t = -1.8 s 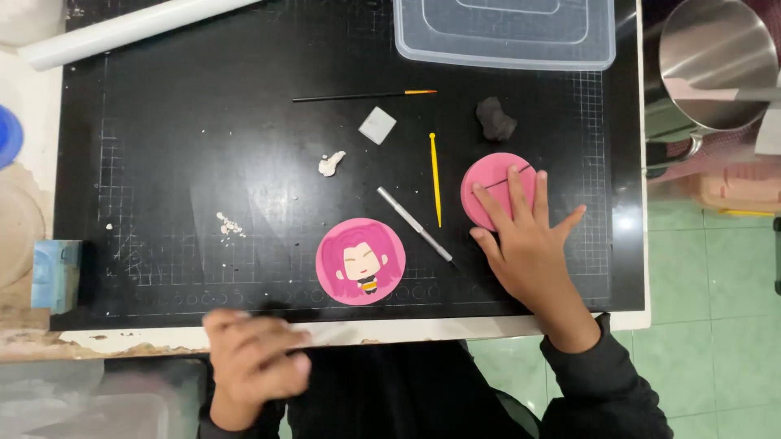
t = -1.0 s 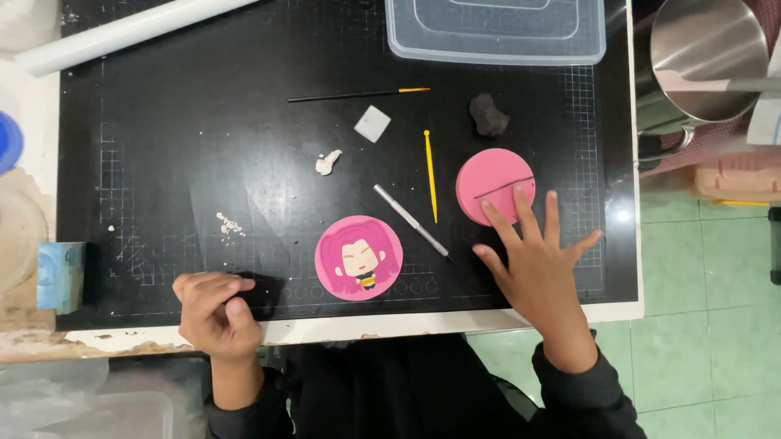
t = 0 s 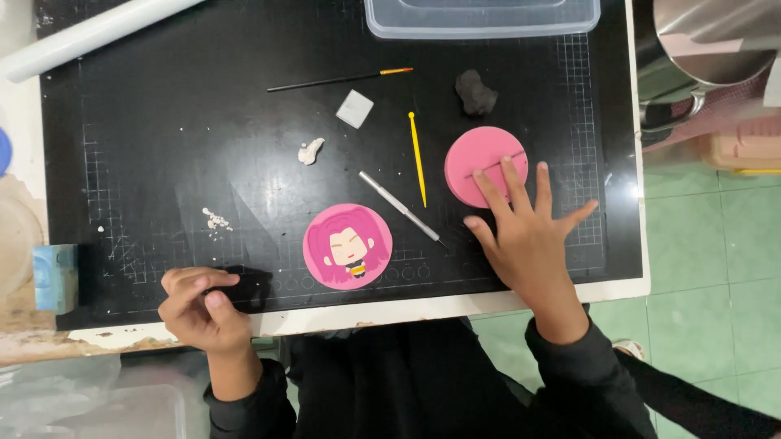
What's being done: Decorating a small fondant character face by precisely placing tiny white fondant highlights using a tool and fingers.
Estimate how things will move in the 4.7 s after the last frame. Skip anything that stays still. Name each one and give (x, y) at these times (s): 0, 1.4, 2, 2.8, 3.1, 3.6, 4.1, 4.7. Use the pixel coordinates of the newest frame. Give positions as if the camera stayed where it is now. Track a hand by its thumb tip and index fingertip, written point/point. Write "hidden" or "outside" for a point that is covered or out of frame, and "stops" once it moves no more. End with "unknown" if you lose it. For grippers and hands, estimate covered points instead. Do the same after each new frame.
silver craft knife: (400, 207) (400, 207) (400, 207) (400, 207) (396, 202) (567, 236) (510, 228) (506, 219)
left hand: (210, 293)/(204, 284) (189, 303)/(157, 304) (189, 306)/(156, 307) (189, 307)/(157, 307) (199, 310)/(166, 303) (187, 307)/(158, 309) (194, 290)/(171, 290) (191, 289)/(164, 290)
right hand: (465, 218)/(476, 178) (444, 217)/(461, 174) (446, 215)/(459, 171) (440, 236)/(436, 218) (408, 222)/(415, 211) (518, 235)/(542, 228) (491, 214)/(490, 205) (491, 207)/(489, 194)

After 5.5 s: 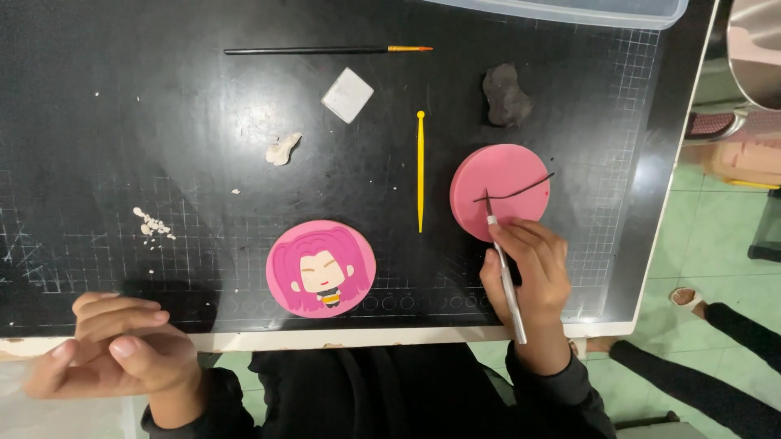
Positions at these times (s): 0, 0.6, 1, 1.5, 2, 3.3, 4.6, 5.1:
silver craft knife: (505, 273) (504, 279) (643, 243) (549, 126) (532, 133) stops
short black fondant eyelash piece: hidden hidden (480, 191) (480, 191) (476, 197) hidden (487, 216) (483, 207)
left hand: (111, 339)/(71, 348) (117, 346)/(81, 356) (126, 344)/(112, 337) (131, 344)/(146, 322) stops
right hand: (493, 244)/(494, 232) (493, 254)/(494, 237) (618, 216)/(640, 203) (565, 135)/(562, 121) (464, 247)/(474, 200) (459, 251)/(469, 202) (491, 262)/(490, 230) (471, 250)/(480, 211)

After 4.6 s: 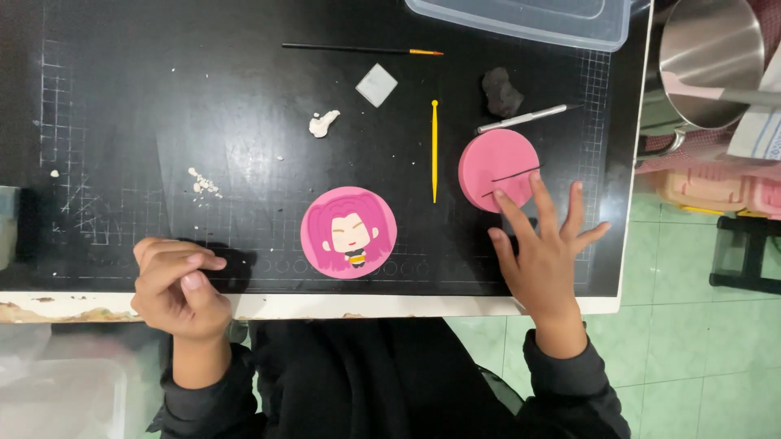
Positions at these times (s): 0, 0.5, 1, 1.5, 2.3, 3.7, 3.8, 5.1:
short black fondant eyelash piece: (488, 194) (484, 188) (485, 190) (492, 202) hidden (366, 232) stops
left hand: (187, 271)/(199, 259) (189, 270)/(202, 258) (189, 268)/(203, 256) (193, 265)/(206, 256) (192, 275)/(209, 265) (241, 272)/(262, 262) (239, 271)/(259, 263) (337, 248)/(342, 235)
right hand: (496, 226)/(495, 194) (478, 218)/(485, 182) (477, 219)/(484, 183) (508, 201)/(498, 200) (454, 214)/(456, 218) (383, 271)/(369, 232) (379, 271)/(365, 229) (384, 260)/(369, 223)

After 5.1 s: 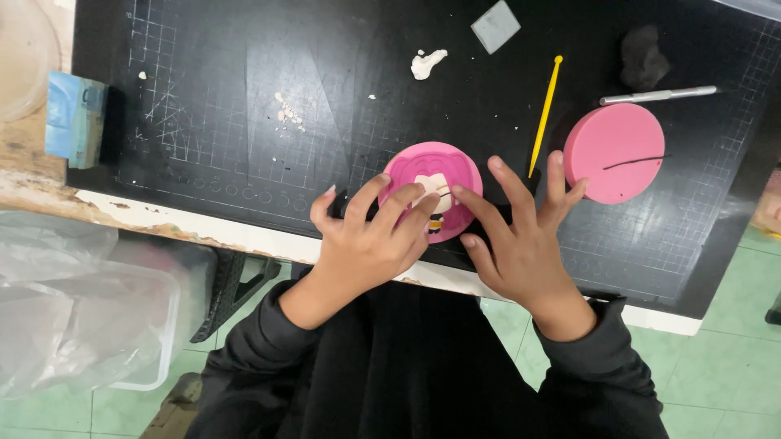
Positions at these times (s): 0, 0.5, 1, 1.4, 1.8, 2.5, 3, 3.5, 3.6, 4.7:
left hand: (418, 209)/(426, 197) (427, 212)/(434, 196) (431, 215)/(437, 193) (435, 216)/(437, 193) (431, 218)/(430, 189) (427, 220)/(423, 194) (420, 223)/(421, 206) (413, 218)/(416, 200) (419, 216)/(424, 190) (420, 213)/(430, 193)
right hand: (467, 232)/(455, 189) (463, 233)/(453, 190) (464, 230)/(455, 190) (464, 231)/(452, 188) (462, 232)/(456, 192) (464, 231)/(454, 190) (463, 233)/(460, 184) (462, 242)/(455, 193) (461, 243)/(451, 196) (465, 250)/(449, 203)

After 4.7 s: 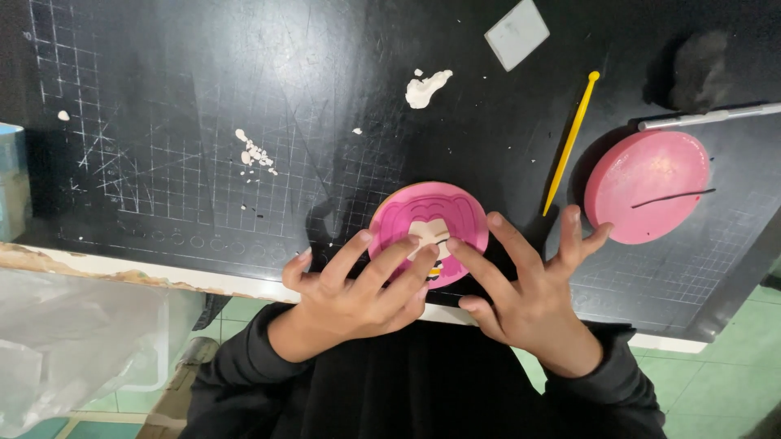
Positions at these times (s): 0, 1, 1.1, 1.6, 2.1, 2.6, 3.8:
silver craft knife: (713, 116) (713, 116) (713, 116) (713, 116) (713, 116) (714, 108) (732, 125)
long black fondant strand: (674, 196) (690, 179) (693, 182) (676, 201) (699, 199) stops
left hand: (412, 273)/(425, 247) (402, 293)/(410, 252) (400, 289)/(407, 253) (403, 290)/(407, 256) (397, 297)/(410, 262) (399, 292)/(403, 265) (389, 292)/(394, 270)
right hand: (463, 307)/(448, 245) (617, 227)/(634, 179) (608, 235)/(632, 184) (595, 255)/(623, 206) (593, 268)/(618, 219) (754, 138)/(772, 100) (612, 243)/(625, 204)

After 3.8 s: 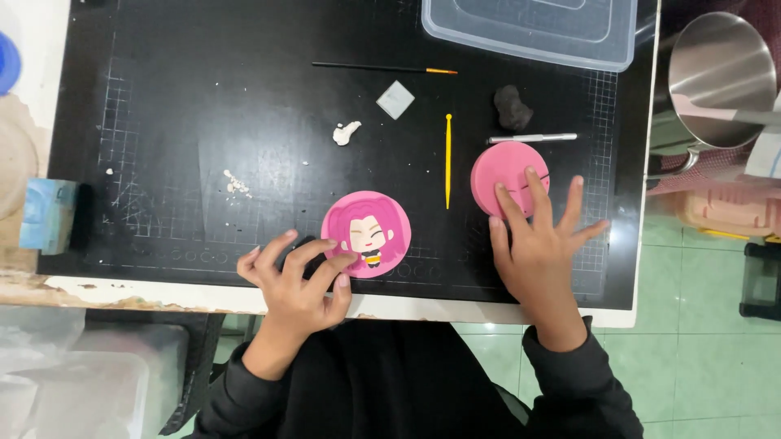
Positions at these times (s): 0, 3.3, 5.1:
short black fondant sliver: (510, 191) (509, 170) (499, 180)

